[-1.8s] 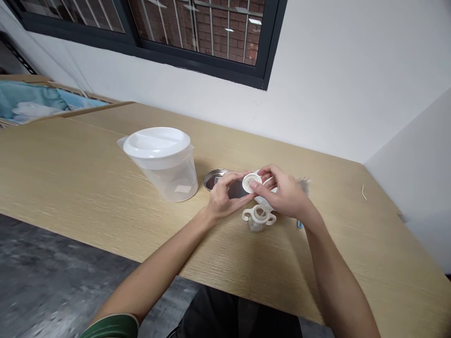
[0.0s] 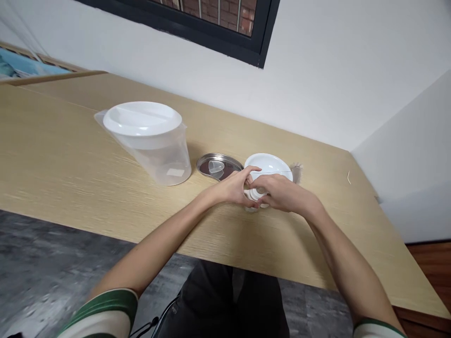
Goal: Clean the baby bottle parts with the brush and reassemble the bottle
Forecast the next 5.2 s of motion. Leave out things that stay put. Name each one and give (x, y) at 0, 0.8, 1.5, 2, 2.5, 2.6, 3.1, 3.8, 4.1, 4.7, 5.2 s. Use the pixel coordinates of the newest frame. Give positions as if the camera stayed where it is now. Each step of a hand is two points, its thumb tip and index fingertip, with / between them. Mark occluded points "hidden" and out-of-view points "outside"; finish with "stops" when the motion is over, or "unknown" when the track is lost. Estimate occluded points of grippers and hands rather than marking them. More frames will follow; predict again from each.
left hand: (258, 207)/(262, 171) (257, 207)/(261, 178) (255, 207)/(260, 180) (257, 207)/(259, 179) (263, 206)/(260, 178) (263, 206)/(261, 179) (262, 208)/(262, 183) (262, 206)/(260, 179) stops
right hand: (262, 201)/(248, 194) (263, 202)/(252, 196) (263, 199)/(253, 201) (245, 195)/(259, 198) (253, 192)/(261, 196) (253, 186)/(264, 190) (263, 201)/(251, 192) (262, 201)/(251, 191) (254, 200)/(254, 191) (251, 192)/(262, 189) (250, 191)/(256, 190)

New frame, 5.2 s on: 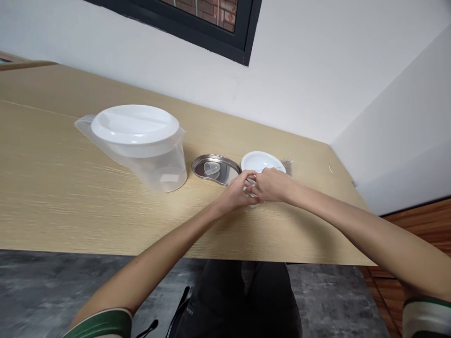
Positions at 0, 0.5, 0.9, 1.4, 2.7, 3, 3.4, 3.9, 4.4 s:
clear plastic bottle cap: (212, 169) (212, 169) (212, 169) (212, 169) (212, 169) (212, 165) (213, 170) (258, 185) (251, 190)
left hand: (262, 203)/(258, 175) (263, 204)/(258, 176) (257, 203)/(259, 179) (261, 203)/(260, 179) (256, 195)/(253, 175) (221, 163)/(216, 154) (219, 170)/(216, 161) (267, 196)/(263, 176) (258, 201)/(259, 185)
right hand: (252, 188)/(256, 187) (263, 196)/(258, 189) (253, 188)/(261, 189) (256, 198)/(252, 185) (312, 168)/(308, 170) (318, 161)/(315, 164) (318, 171)/(315, 173) (316, 172)/(313, 176) (315, 172)/(312, 176)

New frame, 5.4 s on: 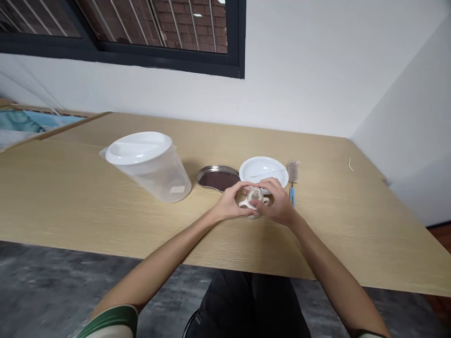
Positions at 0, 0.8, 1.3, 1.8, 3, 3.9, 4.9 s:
white screw collar with nipple: (254, 199) (256, 201) (254, 196) (253, 195) (263, 201) (259, 209) (247, 199)
clear baby bottle with handles: (254, 207) (255, 208) (253, 216) (253, 212) (261, 220) (258, 215) (249, 207)
clear plastic bottle cap: (255, 195) (256, 196) (254, 188) (252, 188) (264, 191) (262, 207) (247, 195)
left hand: (257, 215)/(254, 186) (256, 219)/(255, 190) (254, 209)/(253, 190) (253, 210)/(253, 187) (265, 220)/(261, 190) (262, 226)/(263, 191) (254, 214)/(251, 181)
right hand: (251, 203)/(252, 188) (250, 201)/(254, 190) (280, 184)/(269, 190) (271, 197)/(266, 197) (268, 191)/(265, 186) (258, 219)/(256, 202) (284, 185)/(279, 185)

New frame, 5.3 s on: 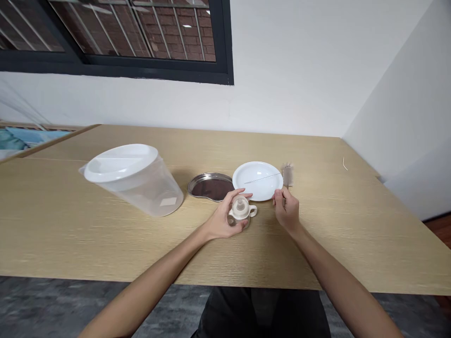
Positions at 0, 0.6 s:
left hand: (247, 224)/(245, 190) (224, 210)/(225, 196)

